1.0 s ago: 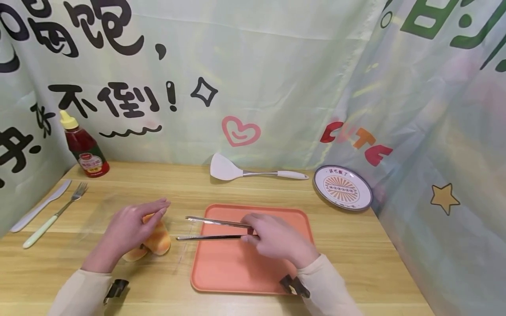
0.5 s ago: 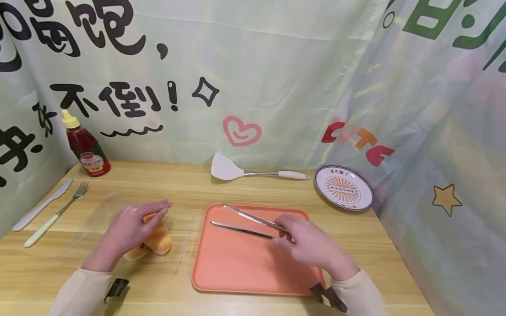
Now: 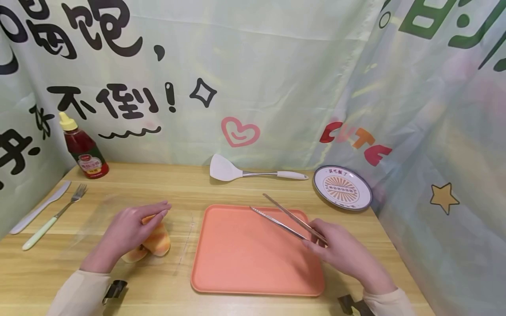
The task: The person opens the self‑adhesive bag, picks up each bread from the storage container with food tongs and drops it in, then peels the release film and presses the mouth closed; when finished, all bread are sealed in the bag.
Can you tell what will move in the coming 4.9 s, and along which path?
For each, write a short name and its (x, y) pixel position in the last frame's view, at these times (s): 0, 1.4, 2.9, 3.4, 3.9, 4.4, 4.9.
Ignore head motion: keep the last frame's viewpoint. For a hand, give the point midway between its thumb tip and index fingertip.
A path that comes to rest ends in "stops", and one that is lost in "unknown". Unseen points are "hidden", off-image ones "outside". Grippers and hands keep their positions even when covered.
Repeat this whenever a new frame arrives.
metal food tongs: (299, 227) (359, 251) (364, 264) stops
right hand: (310, 242) (367, 263) (371, 277) (372, 274) (347, 246) (285, 247) (222, 264)

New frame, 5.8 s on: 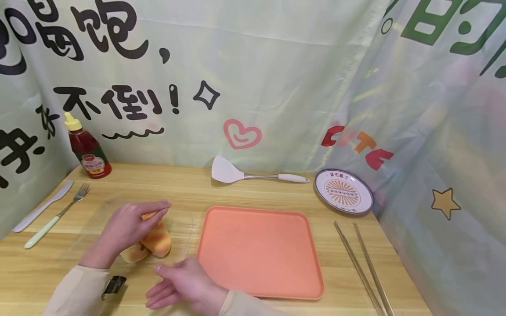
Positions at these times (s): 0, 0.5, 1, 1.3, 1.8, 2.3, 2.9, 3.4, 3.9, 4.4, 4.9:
clear plastic bag with bread rolls: (144, 241) (145, 241) (146, 240) (146, 241) (149, 242) (163, 237) (193, 226) (227, 230) (240, 233) (242, 233) (241, 218)
left hand: (170, 209) (170, 210) (169, 211) (166, 210) (159, 207) (155, 198) (171, 192) (197, 202) (204, 198) (209, 204) (194, 195)
right hand: (154, 278) (151, 273) (151, 267) (153, 266) (160, 259) (185, 238) (221, 207) (254, 196) (267, 200) (280, 202) (299, 189)

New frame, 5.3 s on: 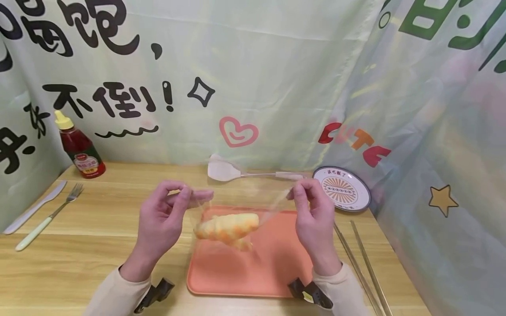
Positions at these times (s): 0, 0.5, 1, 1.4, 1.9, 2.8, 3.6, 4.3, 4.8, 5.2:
clear plastic bag with bread rolls: (237, 221) (239, 222) (244, 228) (246, 231) (246, 229) (241, 227) (236, 233) (236, 236) stops
left hand: (193, 193) (194, 192) (205, 201) (208, 200) (212, 197) (220, 189) (221, 193) stops
right hand: (296, 190) (300, 188) (304, 193) (310, 199) (312, 201) (316, 189) (219, 186) stops

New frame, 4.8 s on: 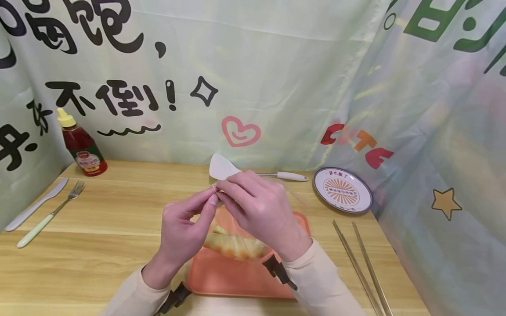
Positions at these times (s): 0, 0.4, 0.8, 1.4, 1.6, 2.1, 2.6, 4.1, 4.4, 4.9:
clear plastic bag with bread rolls: (239, 237) (239, 238) (237, 237) (240, 236) (237, 230) (236, 227) (236, 229) (224, 225) (217, 230) (219, 231)
thin clear release film strip: hidden hidden hidden hidden (234, 179) (251, 173) (277, 169) (342, 178) (348, 181) (339, 215)
left hand: (222, 194) (224, 195) (224, 193) (223, 193) (219, 191) (215, 193) (209, 189) (194, 182) stops
right hand: (221, 189) (224, 188) (222, 189) (236, 183) (253, 171) (280, 164) (323, 152) (399, 160) (377, 164) (349, 194)

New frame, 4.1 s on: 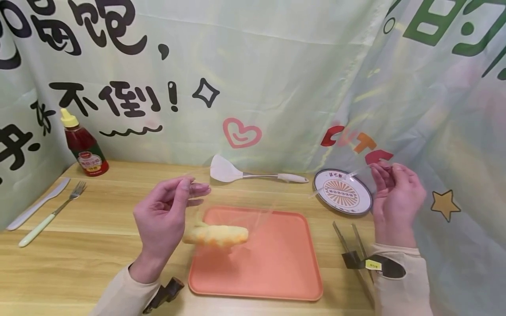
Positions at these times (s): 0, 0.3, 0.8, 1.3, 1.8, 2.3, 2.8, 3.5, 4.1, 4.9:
clear plastic bag with bread rolls: (225, 225) (219, 229) (220, 230) (220, 232) (219, 232) (219, 232) (222, 232) (235, 228) (243, 229) (246, 233)
thin clear release film strip: (342, 179) (348, 183) (339, 216) hidden hidden hidden hidden hidden hidden hidden
left hand: (196, 182) (193, 182) (193, 181) (194, 182) (194, 182) (195, 182) (198, 181) (195, 183) (202, 186) (206, 189)
right hand: (398, 162) (376, 165) (349, 195) (329, 211) (327, 216) (325, 204) (283, 222) (290, 210) (304, 196) (311, 193)

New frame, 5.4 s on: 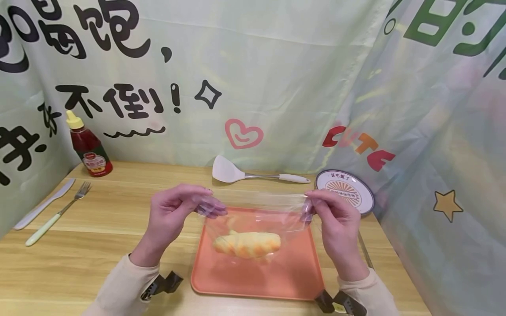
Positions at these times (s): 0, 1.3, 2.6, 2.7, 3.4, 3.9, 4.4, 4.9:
clear plastic bag with bread rolls: (251, 233) (247, 230) (246, 225) (245, 225) (236, 224) (237, 222) (231, 224) (228, 232)
left hand: (209, 195) (214, 198) (209, 192) (208, 191) (191, 187) (197, 187) (219, 190) (221, 197)
right hand: (315, 198) (305, 203) (301, 196) (300, 196) (288, 193) (291, 189) (256, 193) (230, 197)

